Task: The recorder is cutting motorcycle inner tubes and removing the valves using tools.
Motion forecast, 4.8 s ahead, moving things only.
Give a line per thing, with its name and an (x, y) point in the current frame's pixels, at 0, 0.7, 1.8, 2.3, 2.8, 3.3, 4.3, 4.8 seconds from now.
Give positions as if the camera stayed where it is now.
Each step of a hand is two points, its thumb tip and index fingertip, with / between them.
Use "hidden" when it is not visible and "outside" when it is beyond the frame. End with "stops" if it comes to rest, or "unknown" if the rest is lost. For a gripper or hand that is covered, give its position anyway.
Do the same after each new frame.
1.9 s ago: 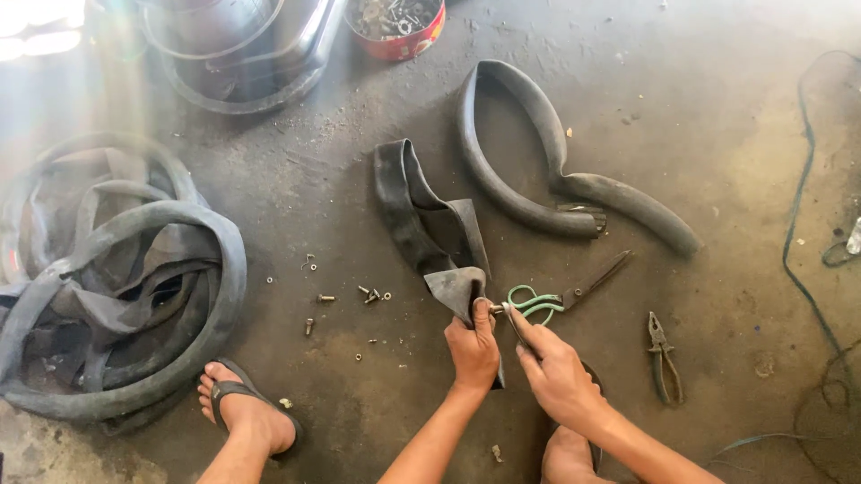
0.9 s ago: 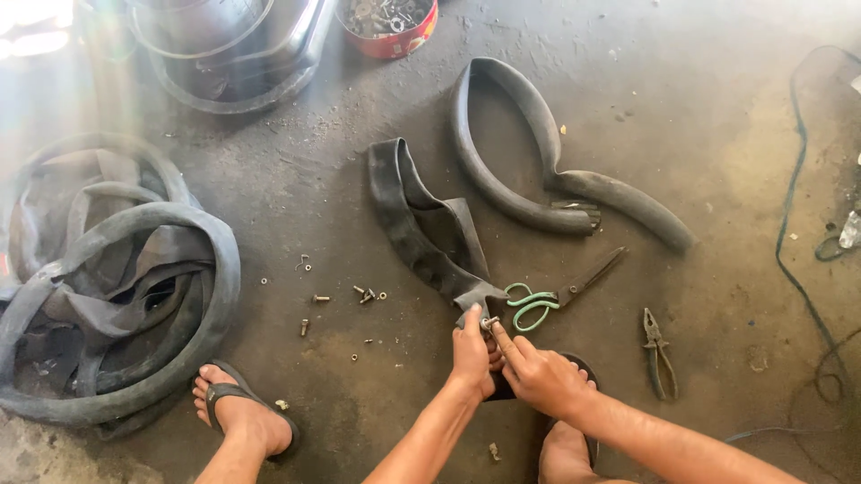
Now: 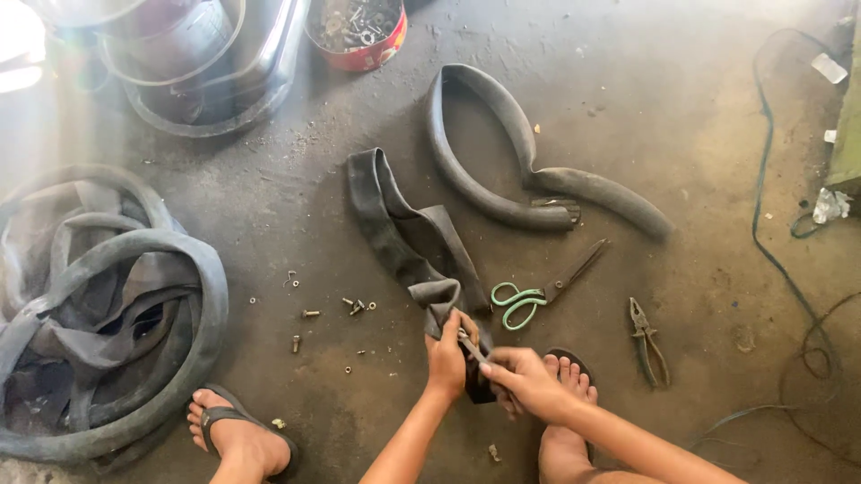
flat black inner tube: (420, 262) (411, 263) (405, 264) (405, 267) (419, 273) (416, 271) (423, 265) (256, 276)
silver combination wrench: (480, 358) (488, 382) (464, 328) (468, 321) (492, 309) (499, 349) (533, 322) (564, 326)
metal valve stem: (463, 335) (469, 384) hidden (448, 311) (470, 327) hidden hidden hidden
left hand: (455, 312)/(465, 330) (473, 355)/(468, 377) (435, 289)/(440, 309) (431, 285)/(438, 318) (475, 309)/(473, 338) (487, 318)/(486, 337) (448, 302)/(451, 340) (228, 309)/(246, 294)
right hand: (484, 368)/(488, 379) (496, 394)/(504, 384) (469, 338)/(466, 344) (504, 334)/(477, 310) (521, 282)/(517, 275) (490, 358)/(498, 341) (542, 297)/(542, 329) (575, 308)/(573, 333)

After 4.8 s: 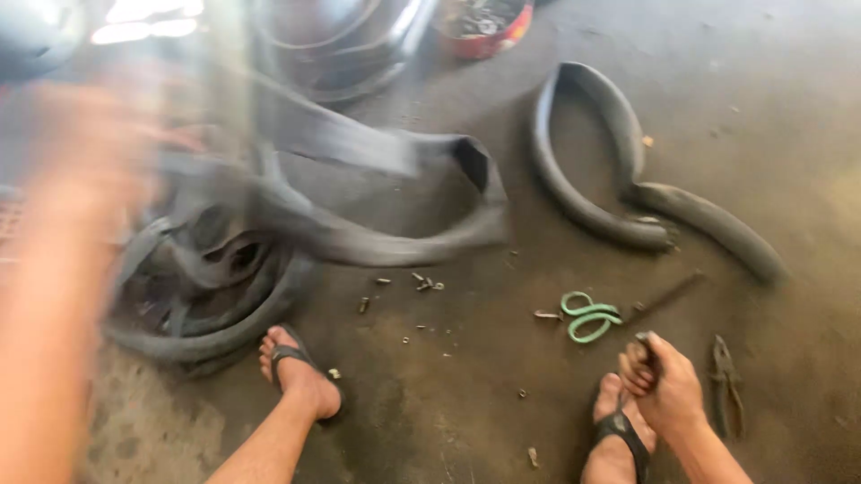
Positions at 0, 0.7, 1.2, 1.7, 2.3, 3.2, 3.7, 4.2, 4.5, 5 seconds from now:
flat black inner tube: (357, 235) (313, 240) stops
silver combination wrench: (643, 350) (575, 389) (538, 374) (538, 374) (538, 374) (538, 374) (538, 374) (538, 374) (538, 374) (542, 360)
combination pliers: (725, 383) (725, 383) (725, 383) (731, 389) (604, 377) (581, 350) (579, 351) (575, 352) (573, 368) (511, 328)
metal valve stem: hidden hidden (493, 287) (513, 303) (542, 320) (562, 315) (561, 312) (577, 312) (567, 316) (514, 292)
left hand: (332, 257)/(348, 248) (569, 365)/(577, 344) (487, 295)/(486, 283) (504, 308)/(499, 287) (539, 326)/(543, 304) (558, 316)/(556, 308) (559, 316)/(556, 308) (583, 351)/(582, 313) (587, 372)/(615, 372) (525, 322)/(523, 335)
right hand: (658, 335)/(651, 359) (556, 352)/(537, 345) (662, 355)/(678, 339) (722, 398)/(740, 401) (594, 403)/(609, 389) (571, 370)/(571, 356) (569, 370)/(574, 367) (583, 373)/(568, 370) (604, 369)/(569, 370) (526, 410)/(519, 380)

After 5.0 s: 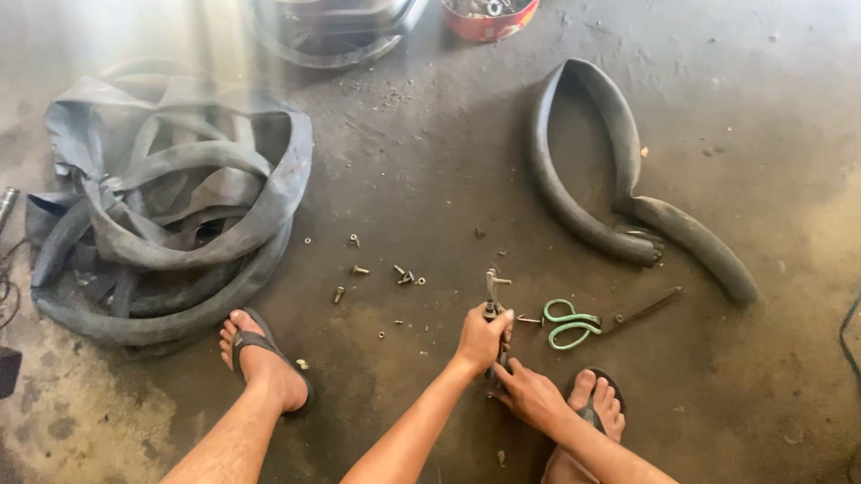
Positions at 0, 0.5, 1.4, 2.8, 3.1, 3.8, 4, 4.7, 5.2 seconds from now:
silver combination wrench: (526, 354) (528, 341) (511, 332) (499, 321) (503, 323) (543, 342) (551, 347) (568, 336) (578, 329)
combination pliers: (494, 316) (482, 311) (485, 328) (489, 324) (492, 324) (519, 333) (524, 332) (545, 324) (545, 329)
metal valve stem: (500, 280) (493, 292) (493, 315) (500, 310) (502, 307) (531, 339) (538, 340) (559, 317) (558, 314)
left hand: (509, 312)/(506, 324) (493, 320)/(483, 324) (498, 328)/(495, 327) (499, 327)/(495, 319) (504, 329)/(499, 319) (527, 335)/(537, 308) (533, 338)/(544, 306) (557, 336)/(560, 321) (554, 342)/(550, 329)
right hand: (498, 396)/(494, 366) (529, 365)/(538, 343) (523, 365)/(518, 323) (503, 344)/(498, 313) (509, 346)/(509, 313) (548, 335)/(532, 323) (557, 340)/(534, 324) (581, 323)/(582, 318) (573, 315)/(575, 313)

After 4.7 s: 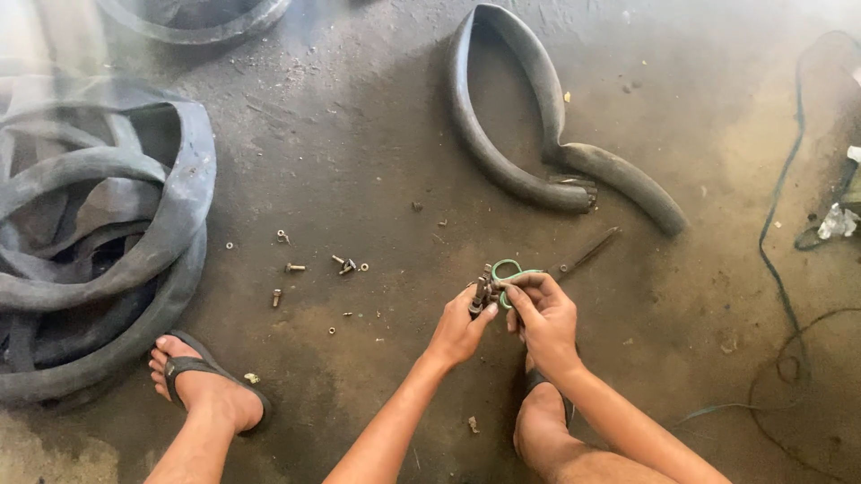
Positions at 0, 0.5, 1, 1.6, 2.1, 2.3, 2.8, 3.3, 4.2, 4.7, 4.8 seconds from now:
silver combination wrench: (501, 318) (508, 307) (504, 309) (497, 307) (496, 303) (514, 350) (494, 322) (487, 312) (489, 293) (494, 289) (484, 294)
combination pliers: (479, 298) (481, 301) (478, 301) (472, 303) (468, 305) (469, 309) (472, 316) (471, 313) (474, 324) (475, 311) (465, 303)
left hand: (493, 306)/(494, 289) (492, 310)/(487, 296) (490, 312)/(482, 312) (482, 313)/(474, 314) (480, 306)/(476, 310) (481, 304)/(475, 307) (481, 311)/(474, 315) (481, 308)/(472, 314) (491, 323)/(488, 332) (486, 317)/(478, 322) (480, 306)/(474, 314)
right hand: (514, 290)/(514, 284) (505, 281)/(507, 278) (501, 284)/(503, 279) (491, 284)/(493, 283) (486, 289)/(489, 285) (493, 312)/(487, 319) (491, 326)/(490, 326) (483, 317)/(479, 312) (501, 308)/(489, 273) (521, 312)/(518, 304) (512, 339)/(505, 326)

